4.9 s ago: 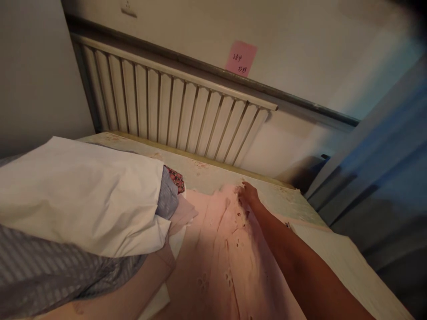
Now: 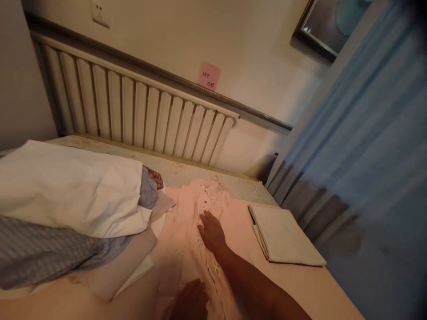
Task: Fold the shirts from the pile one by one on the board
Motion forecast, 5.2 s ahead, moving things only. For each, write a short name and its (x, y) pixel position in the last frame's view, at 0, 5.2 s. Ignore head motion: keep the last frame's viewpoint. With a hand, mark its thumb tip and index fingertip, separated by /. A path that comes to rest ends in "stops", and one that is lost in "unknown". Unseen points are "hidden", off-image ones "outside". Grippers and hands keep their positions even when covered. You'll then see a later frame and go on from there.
right hand: (201, 226)/(200, 215) (227, 194)/(228, 196)

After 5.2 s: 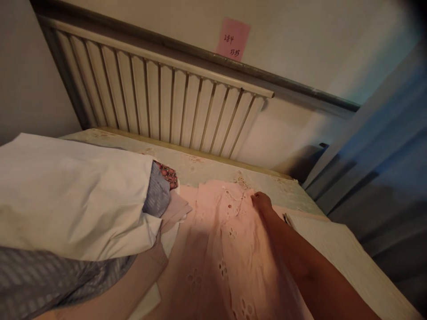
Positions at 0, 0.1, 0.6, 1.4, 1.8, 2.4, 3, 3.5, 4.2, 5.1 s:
pink embroidered shirt: (225, 276) (227, 276) (226, 273) (241, 318) outside (247, 317) (249, 318) (249, 316) (249, 317) outside
right hand: (254, 196)/(254, 198) (257, 195)/(257, 195) (243, 212)/(245, 204) outside/(301, 304) outside/(304, 305) outside/(302, 304) outside/(303, 304) outside/(304, 305) outside/(304, 305) outside/(304, 308)

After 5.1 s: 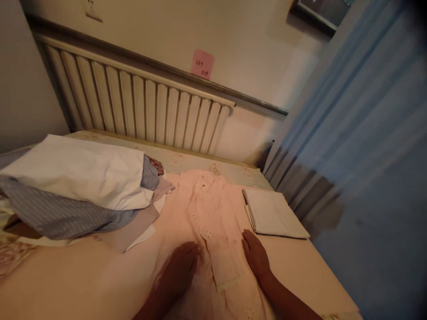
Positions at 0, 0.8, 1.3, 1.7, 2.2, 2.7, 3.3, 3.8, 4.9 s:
pink embroidered shirt: (208, 240) (209, 245) (210, 250) stops
left hand: (196, 258)/(201, 252) (187, 272)/(190, 252) (187, 272)/(190, 253) (186, 272)/(190, 254) stops
right hand: (245, 240)/(242, 232) (247, 242)/(244, 234) (223, 291)/(220, 267) (237, 267)/(237, 272) (240, 269)/(238, 271) (228, 290)/(225, 278) (239, 269)/(234, 262) (242, 258)/(236, 251) (253, 280)/(250, 282)

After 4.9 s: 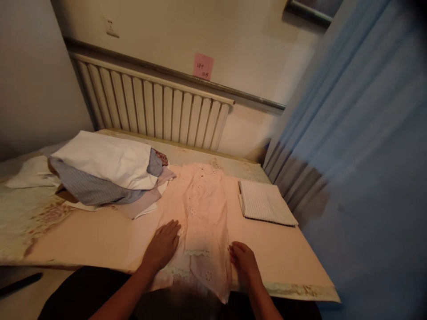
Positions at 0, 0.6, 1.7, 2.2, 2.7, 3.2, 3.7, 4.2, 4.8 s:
right hand: (231, 247)/(230, 250) (229, 285)/(235, 290) (214, 237)/(216, 223) (216, 235)/(216, 224) stops

